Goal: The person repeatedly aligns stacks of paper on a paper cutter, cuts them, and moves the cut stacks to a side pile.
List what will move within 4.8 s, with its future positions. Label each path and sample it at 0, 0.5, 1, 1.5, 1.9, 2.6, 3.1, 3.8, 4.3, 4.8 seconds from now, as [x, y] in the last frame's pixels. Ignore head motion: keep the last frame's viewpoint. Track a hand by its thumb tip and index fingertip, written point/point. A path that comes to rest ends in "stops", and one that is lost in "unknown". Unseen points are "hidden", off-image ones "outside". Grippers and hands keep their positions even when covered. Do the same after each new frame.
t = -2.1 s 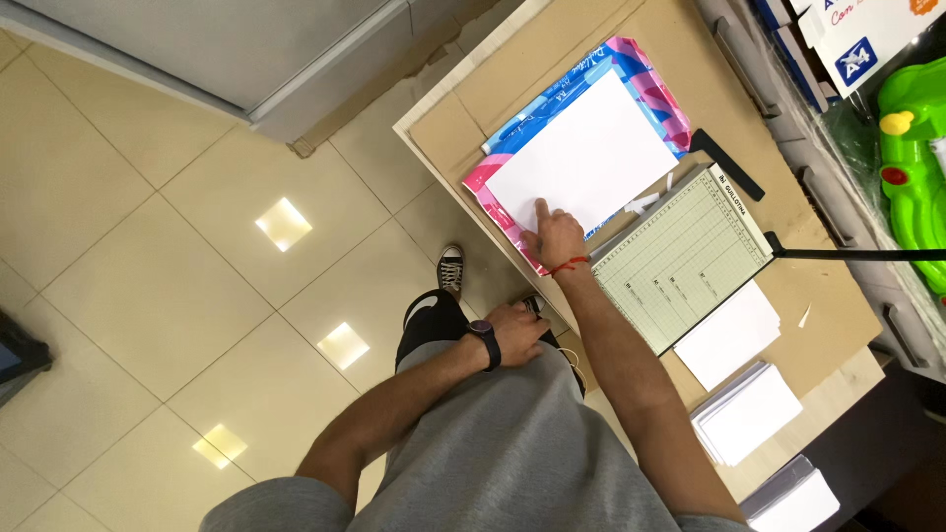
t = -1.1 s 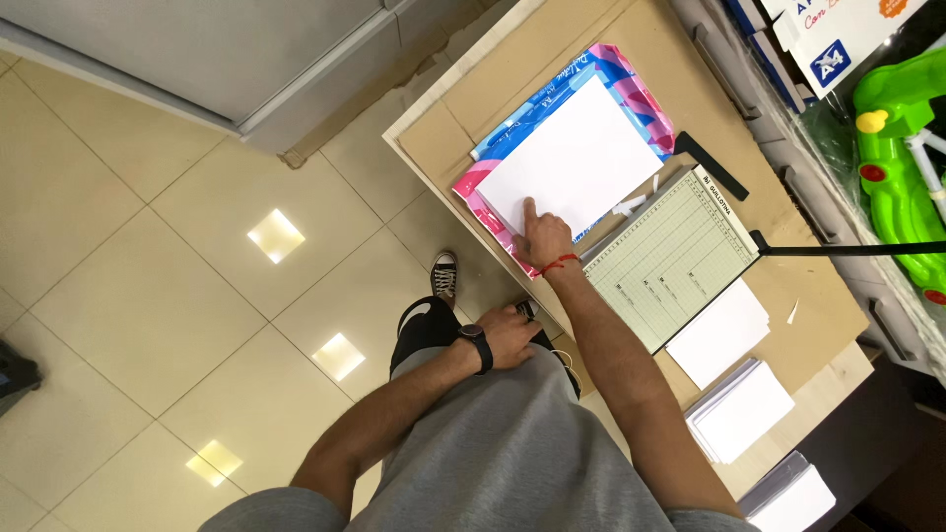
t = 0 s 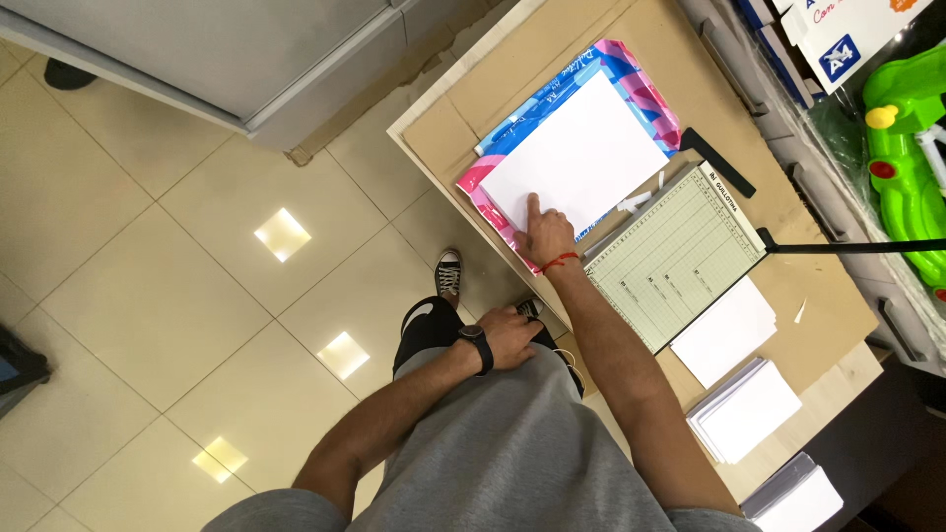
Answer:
thin batch of white paper sheets: [575, 158] [575, 155] [578, 158] [576, 158] [576, 159] [633, 194] [685, 327] [713, 328] [713, 312] [721, 309]
left hand: [535, 352]/[540, 326] [536, 351]/[541, 325] [534, 351]/[540, 324] [536, 351]/[540, 326] [534, 352]/[538, 325] [541, 259]/[548, 223] [647, 271]/[658, 268] [679, 288]/[681, 282] [689, 263]/[707, 218] [713, 282]/[735, 257]
right hand: [514, 238]/[532, 197] [513, 224]/[534, 191] [524, 229]/[536, 195] [510, 230]/[537, 195] [511, 231]/[536, 194] [664, 246]/[661, 238] [710, 373]/[721, 367] [741, 367]/[751, 359] [736, 342]/[736, 342] [741, 337]/[743, 340]

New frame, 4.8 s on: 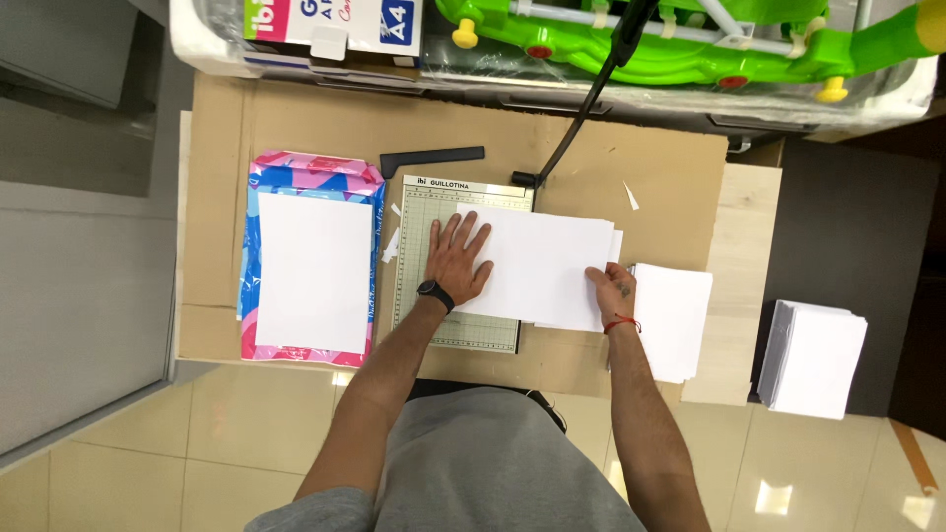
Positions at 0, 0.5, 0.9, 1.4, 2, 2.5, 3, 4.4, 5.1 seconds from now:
black paper cutter blade arm: [597, 86] [597, 86] [597, 86] [597, 86] [597, 86] [597, 86] [597, 86] [530, 201] [505, 265]
thin batch of white paper sheets: [531, 266] [529, 261] [528, 262] [523, 259] [523, 259] [522, 258] [522, 259] [505, 246] [497, 241]
left hand: [491, 260]/[491, 224] [492, 259]/[489, 222] [491, 259]/[488, 223] [488, 257]/[486, 220] [489, 254]/[487, 218] [489, 254]/[488, 217] [491, 255]/[491, 218] [496, 243]/[501, 205] [494, 243]/[498, 207]
right hand: [581, 267]/[587, 267] [584, 264]/[589, 263] [583, 264]/[588, 263] [578, 261]/[583, 261] [578, 260]/[583, 261] [578, 261]/[583, 262] [579, 261]/[584, 263] [524, 202]/[552, 220] [490, 353]/[490, 365]

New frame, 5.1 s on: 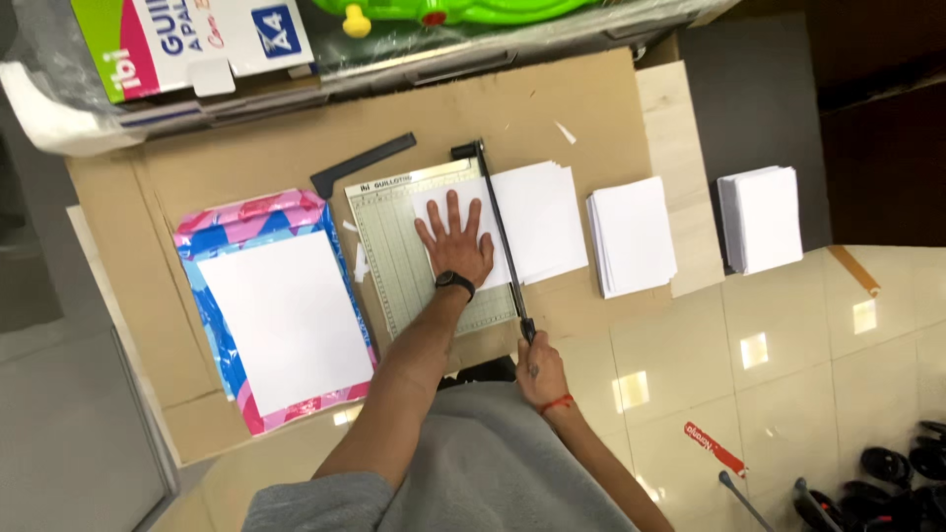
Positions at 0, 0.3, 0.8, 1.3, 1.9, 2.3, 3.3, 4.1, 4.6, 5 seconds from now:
black paper cutter blade arm: [507, 251] [503, 247] [505, 250] [539, 177] [514, 42] stops
thin batch of white paper sheets: [494, 232] [490, 229] [490, 229] [491, 231] [501, 237] [486, 237] [536, 206] stops
left hand: [487, 234]/[479, 198] [485, 236]/[477, 200] [484, 233]/[474, 195] [488, 233]/[473, 193] [506, 236]/[479, 192] [494, 238]/[468, 200] [529, 319]/[519, 292] [382, 439]/[374, 426] [358, 446]/[354, 429] [353, 437]/[348, 419]
right hand: [526, 338]/[528, 350] [521, 331]/[525, 346] [522, 328]/[525, 348] [561, 202]/[572, 173] outside/[549, 5] [501, 254]/[502, 250] [554, 285]/[561, 290] [326, 398]/[317, 378] [331, 390]/[307, 362] [321, 376]/[296, 354]

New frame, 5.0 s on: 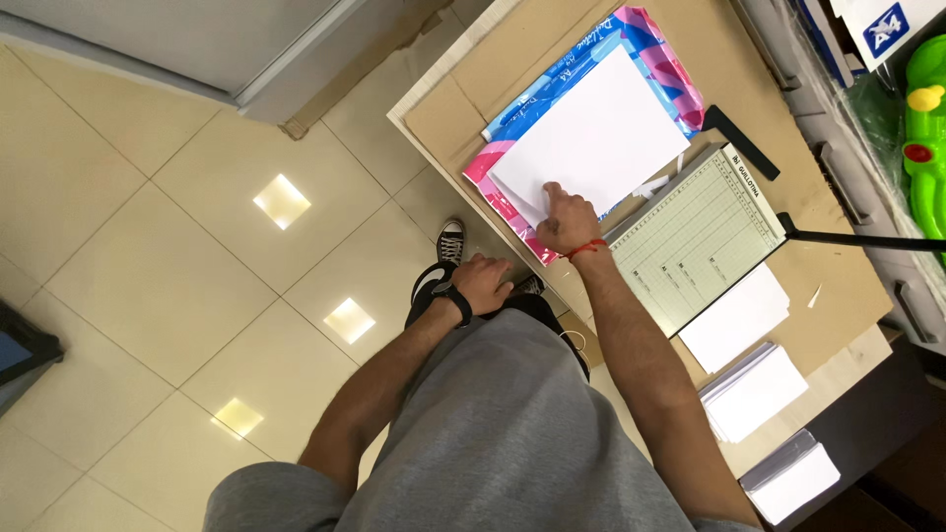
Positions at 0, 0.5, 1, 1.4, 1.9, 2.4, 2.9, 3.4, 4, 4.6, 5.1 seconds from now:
thin batch of white paper sheets: [591, 140] [594, 138] [596, 143] [625, 145] [683, 306] [723, 335] [725, 322] [710, 333] [721, 310] [738, 310] [735, 308]
left hand: [511, 283]/[511, 268] [510, 283]/[510, 267] [509, 286]/[508, 270] [519, 258]/[525, 235] [621, 242]/[632, 240] [674, 286]/[682, 278] [686, 289]/[696, 279] [687, 292]/[692, 261] [723, 293]/[747, 265] stops
right hand: [541, 224]/[545, 189] [526, 230]/[545, 186] [532, 217]/[542, 184] [587, 221]/[587, 205] [714, 352]/[727, 346] [753, 374]/[764, 368] [744, 354]/[757, 345] [730, 364]/[732, 363] [726, 326]/[726, 327] [744, 320]/[742, 322] [738, 320]/[736, 321]

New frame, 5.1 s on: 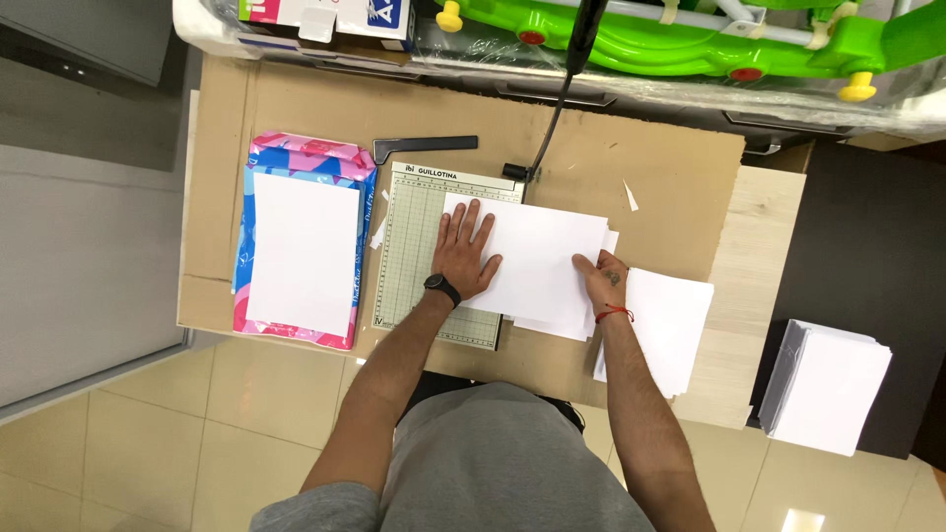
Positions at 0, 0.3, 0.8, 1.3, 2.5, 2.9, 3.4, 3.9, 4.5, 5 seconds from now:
black paper cutter blade arm: [566, 86] [566, 86] [566, 86] [527, 157] [512, 278] [509, 277] [514, 275] [494, 286] [567, 115] [575, 89]
thin batch of white paper sheets: [522, 260] [519, 261] [522, 259] [499, 261] [495, 255] [498, 257] [496, 254] [496, 252] [490, 273] [518, 265]
left hand: [502, 255]/[494, 213] [502, 255]/[494, 213] [510, 254]/[514, 214] [494, 253]/[499, 213] [494, 257]/[496, 215] [496, 257]/[497, 214] [494, 256]/[495, 213] [495, 255]/[493, 208] [500, 265]/[489, 211] [508, 264]/[501, 212]
right hand: [572, 256]/[578, 257] [577, 258]/[587, 266] [635, 137]/[629, 141] [545, 105]/[563, 115] [493, 352]/[489, 370] [488, 356]/[481, 378] [494, 348]/[489, 368] [455, 381]/[503, 344] [578, 41]/[597, 63] [536, 248]/[537, 252]

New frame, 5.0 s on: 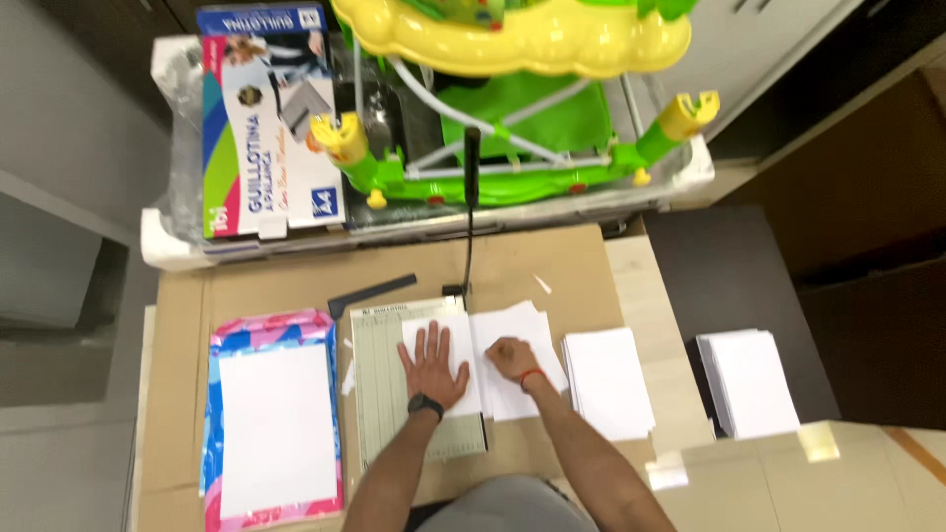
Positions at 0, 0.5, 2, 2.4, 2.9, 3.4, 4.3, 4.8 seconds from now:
thin batch of white paper sheets: [476, 365] [509, 364] [489, 365] stops
thin batch of white paper sheets: hidden hidden [250, 417] [245, 415] [247, 412] [255, 406] [247, 411] [227, 451]
left hand: [468, 364]/[448, 325] [508, 384]/[482, 348] outside outside outside outside outside [270, 514]/[253, 483]
right hand: [485, 349]/[486, 353] [542, 380]/[548, 375] [286, 499]/[273, 468] [268, 499]/[255, 467] [274, 499]/[257, 464] [276, 486]/[263, 458] [266, 496]/[266, 477] [296, 458]/[280, 466]

